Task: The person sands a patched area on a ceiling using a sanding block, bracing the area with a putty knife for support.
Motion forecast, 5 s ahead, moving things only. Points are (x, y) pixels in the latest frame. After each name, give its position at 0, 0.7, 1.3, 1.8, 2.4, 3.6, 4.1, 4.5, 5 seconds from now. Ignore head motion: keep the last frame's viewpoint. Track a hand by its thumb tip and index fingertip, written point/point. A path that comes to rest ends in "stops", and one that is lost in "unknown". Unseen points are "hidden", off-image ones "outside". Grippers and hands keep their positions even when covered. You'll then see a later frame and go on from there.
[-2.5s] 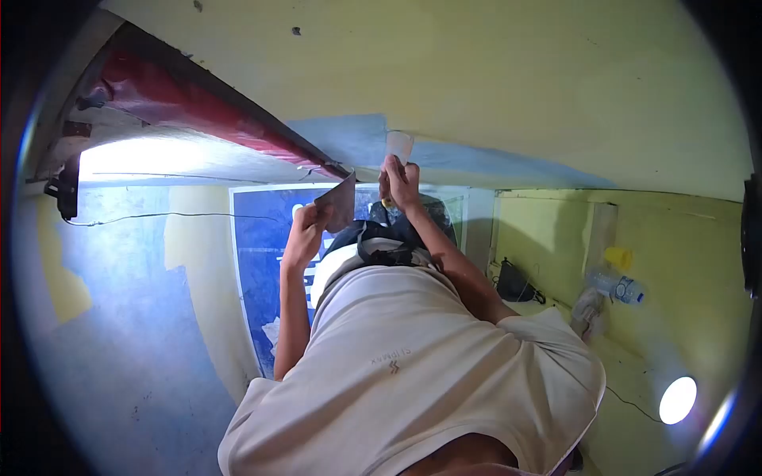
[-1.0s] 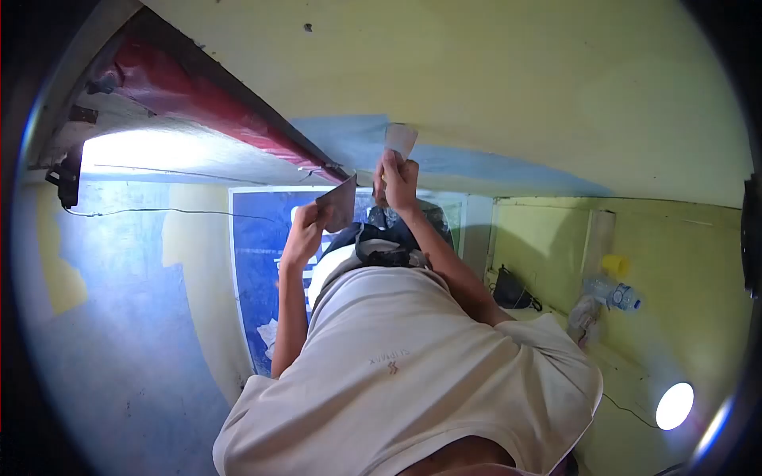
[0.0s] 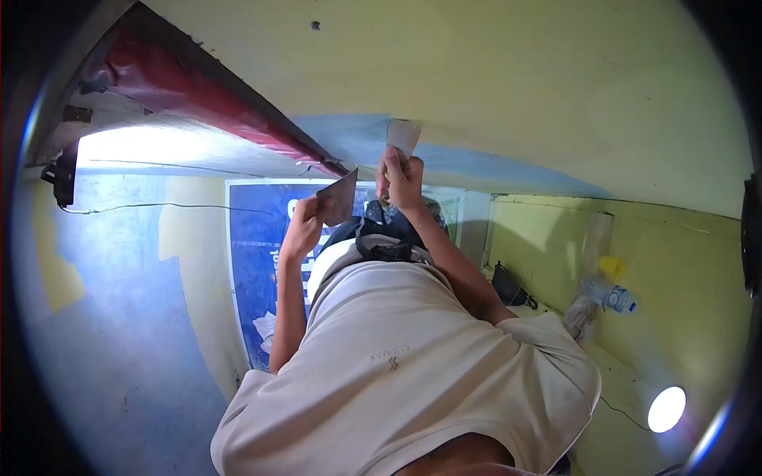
metal putty knife: (401, 144) (399, 143) (396, 143) (392, 143) (396, 142) (474, 186) (452, 180) (452, 165) (433, 171)
dark gray sandpaper sheet: (338, 198) (337, 196) (339, 197) (343, 200) (347, 196) (383, 160) (409, 188) (417, 177) (399, 168)
left hand: (331, 200)/(332, 210) (330, 199)/(333, 204) (332, 201)/(337, 203) (333, 201)/(339, 203) (341, 198)/(338, 211) (369, 154)/(372, 145) (401, 189)/(404, 182) (407, 202)/(405, 200) (430, 220)/(429, 208)
right hand: (389, 148)/(383, 178) (386, 149)/(381, 180) (385, 148)/(382, 179) (381, 149)/(379, 178) (384, 149)/(380, 176) (466, 196)/(468, 210) (448, 184)/(440, 199) (441, 172)/(433, 178) (420, 168)/(415, 152)

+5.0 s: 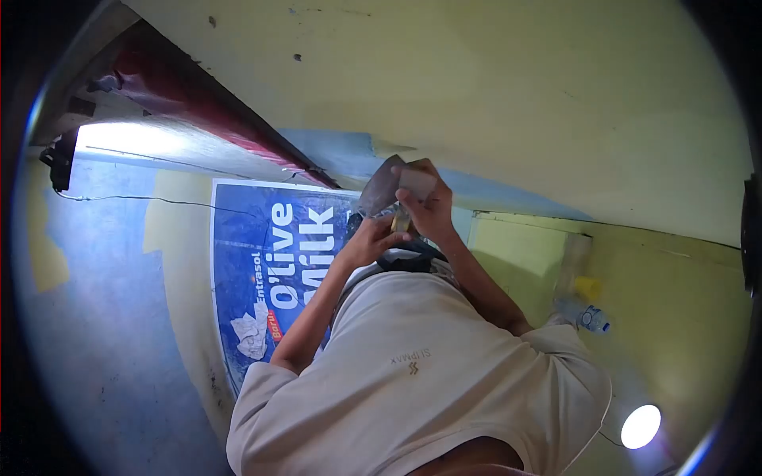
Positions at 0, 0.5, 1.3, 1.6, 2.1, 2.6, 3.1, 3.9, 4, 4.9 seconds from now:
metal putty knife: (413, 190) (365, 179) (358, 172) (357, 172) (356, 168) (355, 167) (356, 167) (392, 210) (395, 210) (419, 197)
dark gray sandpaper sheet: (381, 187) (451, 186) (438, 204) (433, 204) (424, 208) (420, 212) (416, 217) (424, 202) (431, 200) (459, 190)
left hand: (407, 236)/(407, 225) (363, 210)/(359, 203) (354, 182)/(346, 193) (354, 183)/(349, 193) (350, 182)/(338, 189) (348, 181)/(336, 187) (347, 183)/(332, 193) (378, 224)/(360, 224) (381, 226)/(363, 225) (403, 214)/(390, 213)
right hand: (400, 188)/(397, 173) (473, 181)/(477, 170) (456, 194)/(459, 186) (452, 192)/(456, 183) (434, 194)/(440, 183) (430, 196)/(433, 185) (425, 199)/(429, 188) (429, 201)/(432, 168) (436, 201)/(441, 167) (457, 201)/(450, 174)

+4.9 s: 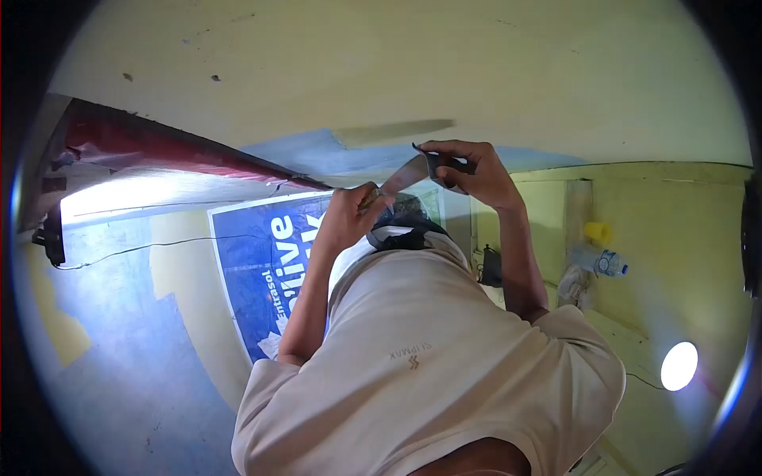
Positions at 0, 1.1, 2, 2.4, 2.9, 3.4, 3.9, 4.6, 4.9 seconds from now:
metal putty knife: (400, 180) (356, 164) (367, 186) (375, 192) (381, 189) (385, 203) (383, 203) (378, 195) (358, 178)
dark gray sandpaper sheet: (437, 163) (428, 169) (399, 171) (405, 173) (404, 169) (415, 181) (411, 188) (420, 177) (441, 169)
left hand: (387, 200)/(374, 202) (351, 185)/(347, 194) (361, 198)/(342, 210) (367, 206)/(347, 220) (372, 204)/(356, 211) (376, 217)/(359, 229) (372, 216)/(357, 226) (365, 216)/(354, 225) (352, 205)/(348, 214)
right hand: (437, 174)/(425, 149) (427, 162)/(426, 159) (398, 168)/(401, 165) (403, 168)/(408, 169) (401, 162)/(395, 152) (419, 170)/(419, 170) (412, 182)/(416, 186) (423, 164)/(421, 153) (441, 168)/(443, 164)

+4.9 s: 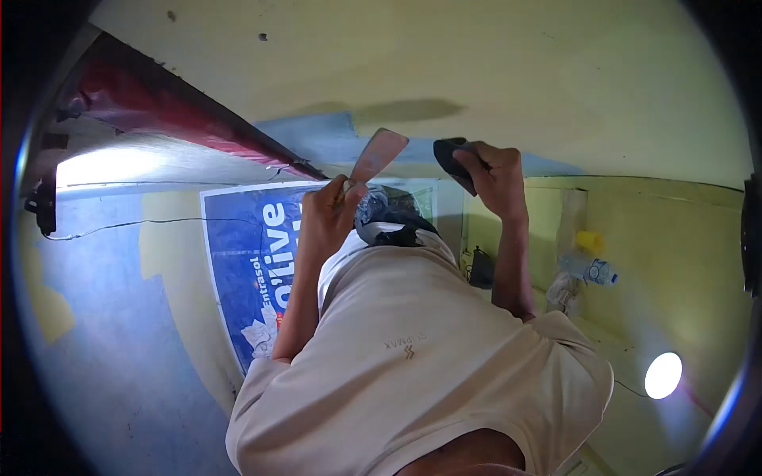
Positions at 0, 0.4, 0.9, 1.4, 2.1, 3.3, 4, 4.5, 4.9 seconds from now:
metal putty knife: (370, 162) (384, 167) (368, 156) (399, 185) (397, 195) (393, 189) (394, 174) (364, 160) (363, 163)
dark gray sandpaper sheet: (452, 161) (436, 150) (427, 167) (438, 159) (438, 153) (416, 154) (430, 145) (415, 160) (408, 156)
left hand: (362, 189)/(356, 197) (369, 190)/(355, 201) (359, 186)/(347, 198) (384, 209)/(368, 214) (380, 214)/(369, 240) (382, 208)/(379, 207) (385, 190)/(365, 205) (360, 178)/(344, 198) (358, 183)/(340, 198)
right hand: (453, 159)/(455, 156) (435, 146)/(440, 145) (434, 153)/(443, 158) (431, 141)/(410, 146) (444, 153)/(403, 136) (416, 154)/(412, 129) (430, 163)/(437, 158) (436, 170)/(419, 149) (431, 173)/(415, 146)

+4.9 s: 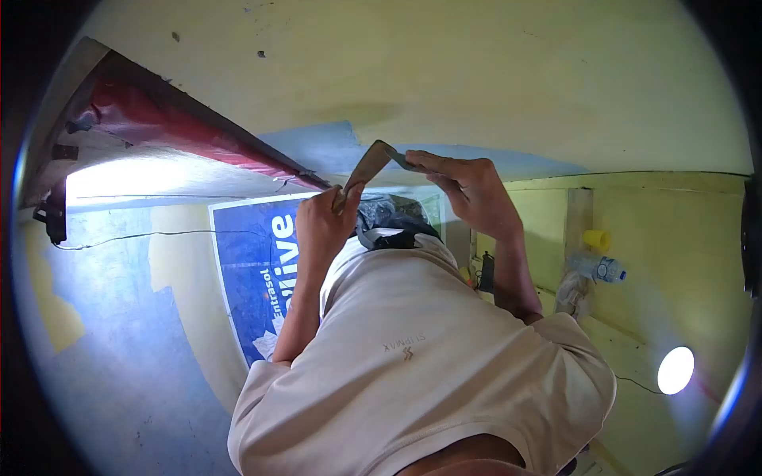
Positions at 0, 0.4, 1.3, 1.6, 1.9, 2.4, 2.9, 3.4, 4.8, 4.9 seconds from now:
metal putty knife: (364, 170) (382, 189) (352, 168) (359, 170) (367, 187) (338, 167) (358, 180) (347, 174) (349, 169) (354, 174)
dark gray sandpaper sheet: (406, 161) (400, 133) (404, 160) (400, 153) (360, 159) (406, 156) (407, 148) (387, 172) (409, 154) (419, 148)
left hand: (361, 190)/(344, 205) (373, 205)/(349, 223) (350, 187)/(349, 200) (352, 188)/(342, 206) (360, 197)/(339, 215) (337, 185)/(329, 199) (349, 196)/(340, 209) (342, 191)/(335, 213) (347, 186)/(335, 209) (349, 192)/(338, 214)
right hand: (429, 176)/(412, 151) (426, 166)/(406, 139) (417, 167)/(418, 170) (406, 161)/(402, 155) (398, 174)/(374, 154) (415, 162)/(416, 164) (411, 164)/(411, 165) (403, 174)/(395, 164) (419, 157)/(418, 169) (424, 158)/(423, 165)

